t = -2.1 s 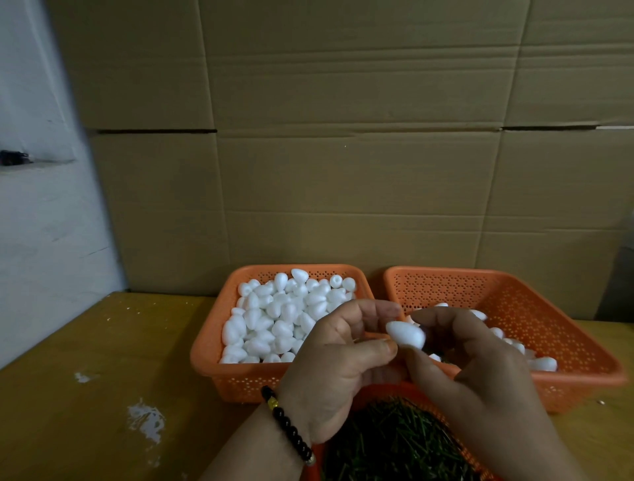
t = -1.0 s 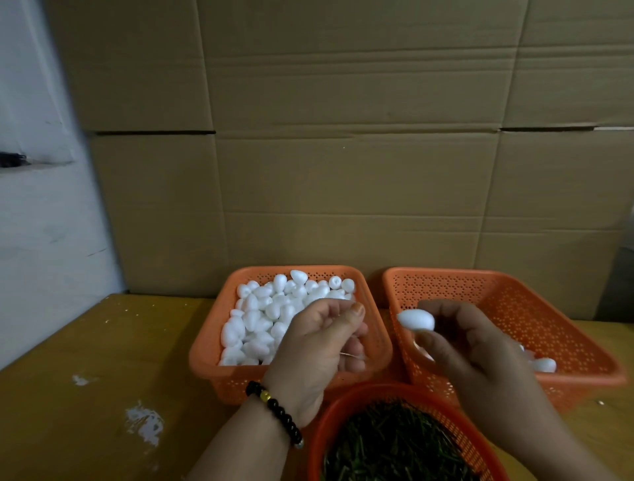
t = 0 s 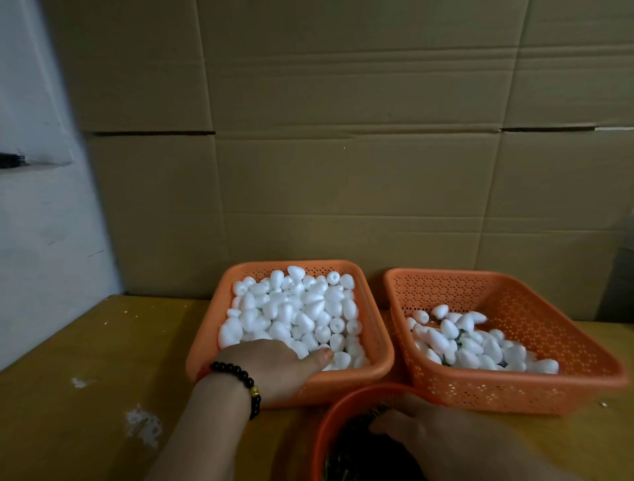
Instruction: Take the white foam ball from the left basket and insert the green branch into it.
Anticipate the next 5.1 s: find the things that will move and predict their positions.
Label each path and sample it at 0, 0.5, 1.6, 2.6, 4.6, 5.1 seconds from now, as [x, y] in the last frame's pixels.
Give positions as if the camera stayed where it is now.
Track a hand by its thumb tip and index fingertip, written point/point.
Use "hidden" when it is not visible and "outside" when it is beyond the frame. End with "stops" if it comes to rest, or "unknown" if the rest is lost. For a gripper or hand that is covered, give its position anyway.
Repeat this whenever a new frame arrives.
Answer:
white foam ball: hidden hidden hidden [394, 344] hidden [369, 317]

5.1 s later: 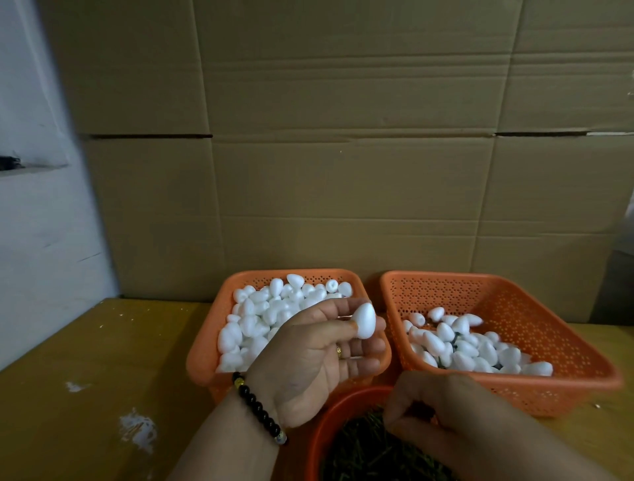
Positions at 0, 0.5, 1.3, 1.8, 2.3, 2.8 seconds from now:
white foam ball: [365, 320] [375, 338] [378, 326] [381, 333] stops
left hand: [366, 329]/[378, 307] [378, 352]/[394, 330] [380, 317]/[385, 320] [387, 332]/[387, 326] stops
right hand: [379, 431]/[374, 429] [387, 373]/[377, 366] [409, 355]/[406, 346] [401, 364]/[398, 355] [405, 363]/[401, 355] [397, 362]/[401, 355]

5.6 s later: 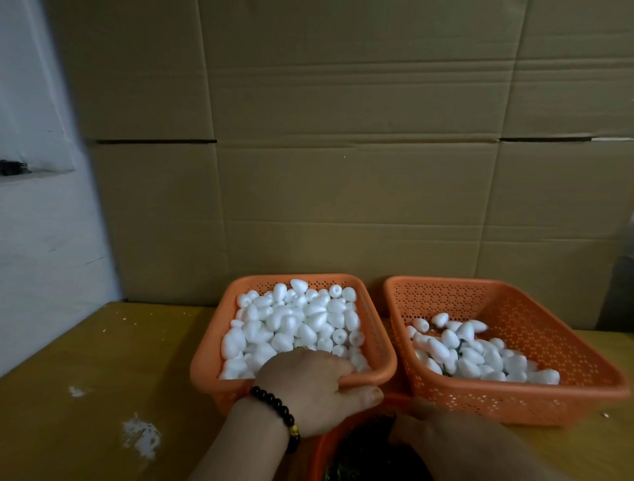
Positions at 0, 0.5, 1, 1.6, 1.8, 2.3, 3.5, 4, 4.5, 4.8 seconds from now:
white foam ball: hidden hidden hidden hidden [337, 315] [350, 315] [370, 315] [374, 323] [379, 334] [383, 329]

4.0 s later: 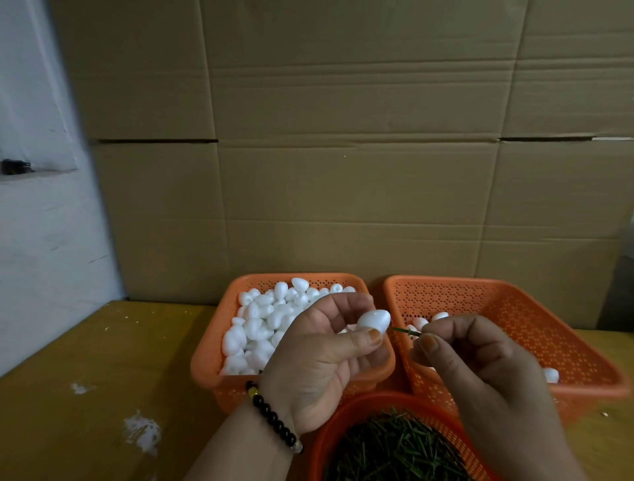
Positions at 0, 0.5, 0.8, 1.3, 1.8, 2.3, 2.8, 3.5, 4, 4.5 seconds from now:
white foam ball: [373, 321] [379, 332] [382, 328] [380, 317] [381, 312] [384, 320] [387, 322] [395, 328] stops
left hand: [385, 344]/[381, 307] [390, 352]/[392, 316] [400, 344]/[388, 313] [387, 328]/[397, 301] [379, 315]/[391, 291] [386, 314]/[409, 322] [390, 320]/[400, 317] [399, 326]/[404, 320] [401, 327]/[405, 320] [391, 321]/[411, 326]
right hand: [424, 349]/[415, 336] [428, 348]/[417, 337] [431, 345]/[422, 333] [431, 344]/[423, 330] [432, 342]/[427, 328] [426, 344]/[426, 342] [424, 346]/[422, 346] [423, 348]/[420, 351] [422, 349]/[420, 350] [400, 367]/[416, 328]

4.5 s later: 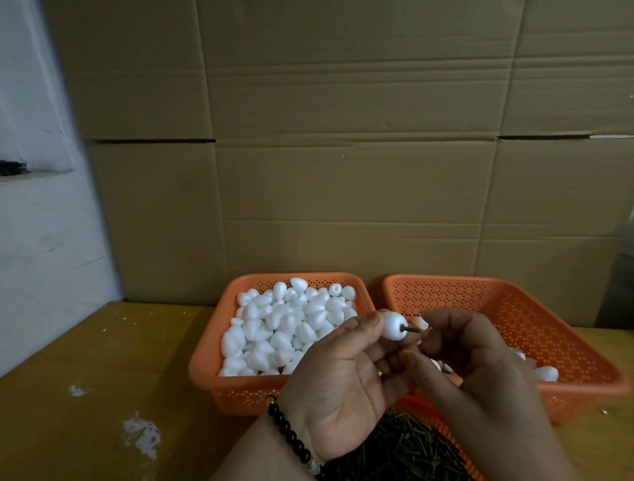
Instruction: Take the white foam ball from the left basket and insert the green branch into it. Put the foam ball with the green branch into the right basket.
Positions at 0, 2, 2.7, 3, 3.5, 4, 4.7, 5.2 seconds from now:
white foam ball: hidden hidden hidden hidden [354, 311] [351, 313] [373, 319] [388, 330]

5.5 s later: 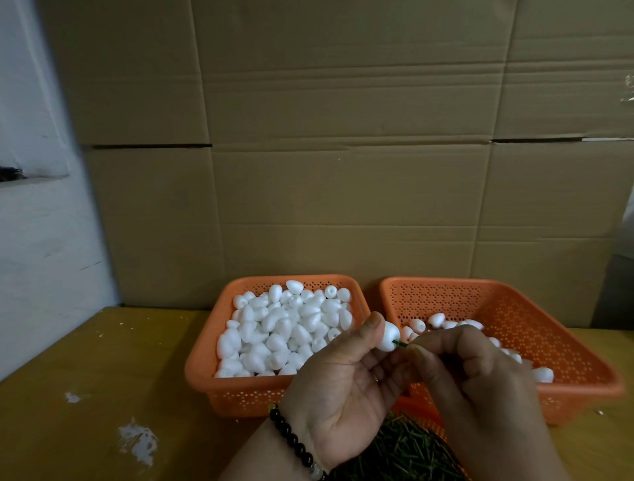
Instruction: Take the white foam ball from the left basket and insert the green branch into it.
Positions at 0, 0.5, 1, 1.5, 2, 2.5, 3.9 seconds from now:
white foam ball: [387, 336] [390, 337] [391, 337] [392, 338] [393, 340] [407, 338] [400, 331]
green stem: [400, 343] [402, 345] [404, 344] [405, 345] [414, 355] hidden [426, 336]
left hand: [390, 326]/[402, 338] [398, 325]/[401, 340] [400, 330]/[403, 342] [404, 330]/[402, 345] [412, 338]/[407, 340] [394, 354]/[411, 330] [393, 328]/[405, 329]
right hand: [406, 357]/[410, 360] [414, 356]/[409, 356] [411, 355]/[411, 357] [414, 355]/[410, 355] [386, 380]/[398, 336] [393, 361]/[402, 334] [410, 361]/[404, 314]

